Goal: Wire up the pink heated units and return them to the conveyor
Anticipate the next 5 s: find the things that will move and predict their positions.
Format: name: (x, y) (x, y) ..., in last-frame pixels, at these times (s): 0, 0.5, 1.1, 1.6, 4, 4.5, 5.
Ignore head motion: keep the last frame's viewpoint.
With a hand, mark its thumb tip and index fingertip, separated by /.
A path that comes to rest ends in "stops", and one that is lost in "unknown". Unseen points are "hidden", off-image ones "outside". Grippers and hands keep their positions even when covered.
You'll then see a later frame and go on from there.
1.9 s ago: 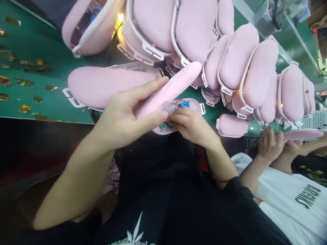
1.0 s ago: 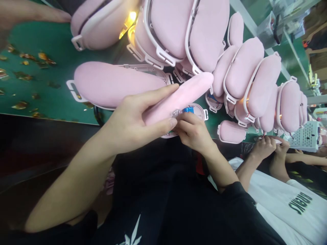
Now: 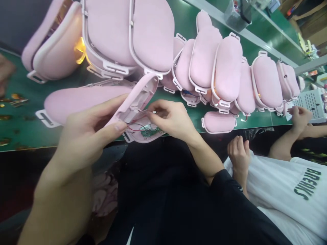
pink heated unit: (141, 116) (145, 114) (143, 113) (154, 120) (222, 121) stops
pink heated unit: hidden hidden hidden hidden (155, 131) (166, 123) (169, 123)
right hand: (144, 113)/(145, 115) (155, 122)/(150, 124) (149, 123)/(142, 125) (163, 130)/(155, 133) (176, 144)/(148, 116) (178, 126)/(173, 112) (196, 125)/(194, 124)

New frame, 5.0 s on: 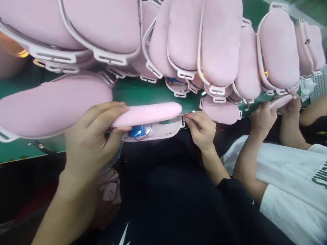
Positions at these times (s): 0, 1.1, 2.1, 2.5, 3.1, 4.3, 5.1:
pink heated unit: (149, 120) (148, 119) (149, 115) (149, 115) (145, 112) (148, 113) (151, 114)
left hand: (129, 122)/(130, 108) (127, 114)/(126, 101) (127, 110)/(128, 97) (126, 110)/(128, 97) (121, 108)/(127, 93) (127, 108)/(131, 96) (135, 111)/(138, 100)
right hand: (186, 120)/(184, 118) (164, 122)/(160, 121) (167, 116)/(164, 117) (168, 113)/(164, 115) (169, 111)/(166, 118) (166, 111)/(164, 115) (152, 115)/(141, 107)

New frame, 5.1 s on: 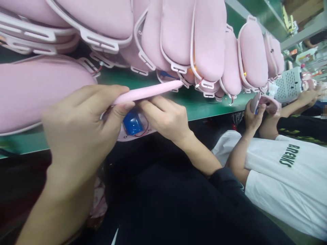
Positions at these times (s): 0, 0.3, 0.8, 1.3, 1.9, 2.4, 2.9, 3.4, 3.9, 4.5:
pink heated unit: (143, 105) (135, 104) (125, 112) (98, 111) (90, 107) (99, 102) (85, 103) (98, 107) (145, 117) (251, 106)
left hand: (129, 100)/(130, 89) (130, 101)/(129, 88) (131, 114)/(129, 97) (126, 115)/(125, 98) (129, 115)/(126, 98) (129, 115)/(125, 97) (124, 114)/(118, 97) (127, 116)/(121, 100) (142, 134)/(136, 116) (201, 123)/(205, 107)
right hand: (144, 108)/(131, 100) (147, 116)/(140, 105) (158, 113)/(158, 113) (158, 110)/(154, 111) (162, 110)/(157, 113) (161, 109)/(155, 110) (162, 107)/(156, 113) (161, 106)/(157, 109) (153, 137)/(152, 105) (201, 125)/(210, 109)

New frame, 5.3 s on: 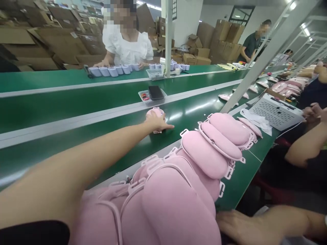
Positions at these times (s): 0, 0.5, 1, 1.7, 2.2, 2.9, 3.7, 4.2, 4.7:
right hand: outside/(206, 227) outside outside unknown

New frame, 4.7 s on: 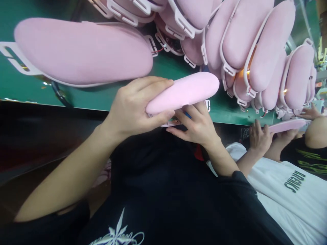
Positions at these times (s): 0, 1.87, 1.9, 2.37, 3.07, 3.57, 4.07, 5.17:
pink heated unit: (182, 97) (195, 82) (193, 81) (188, 79) (184, 78) (182, 78) (181, 77) (183, 83)
left hand: (173, 113)/(175, 81) (169, 91)/(173, 66) (169, 91)/(173, 66) (171, 95)/(170, 67) (171, 95)/(168, 68) (171, 95)/(168, 68) (170, 95)/(168, 68) (170, 102)/(168, 71)
right hand: (168, 130)/(169, 110) (172, 102)/(165, 102) (173, 102)/(167, 103) (171, 104)/(164, 104) (173, 103)/(165, 105) (173, 100)/(171, 101) (179, 98)/(172, 100) (172, 119)/(170, 102)

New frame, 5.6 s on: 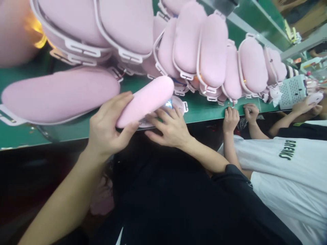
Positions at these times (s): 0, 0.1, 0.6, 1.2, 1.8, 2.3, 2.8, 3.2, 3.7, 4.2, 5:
pink heated unit: (149, 105) (157, 114) (186, 113) (224, 107) (242, 108) (258, 108) stops
pink heated unit: (173, 7) (173, 7) (173, 7) (173, 7) (179, 13) (145, 119) (148, 111) (144, 111) (139, 108) stops
left hand: (139, 124)/(135, 97) (145, 129)/(145, 103) (159, 130)/(165, 110) (196, 128)/(214, 117) (201, 25)/outside (159, 119)/(170, 105) (157, 102)/(150, 91) (142, 116)/(145, 99) (128, 111)/(141, 96) (127, 103)/(139, 91) (126, 105)/(138, 95)
right hand: (150, 136)/(146, 122) (159, 140)/(156, 130) (171, 130)/(174, 100) (213, 124)/(219, 116) (227, 121)/(225, 118) (184, 143)/(180, 144) (170, 122)/(165, 119) (171, 120)/(165, 116) (166, 110)/(161, 106) (176, 96)/(176, 101) (170, 91)/(172, 101)

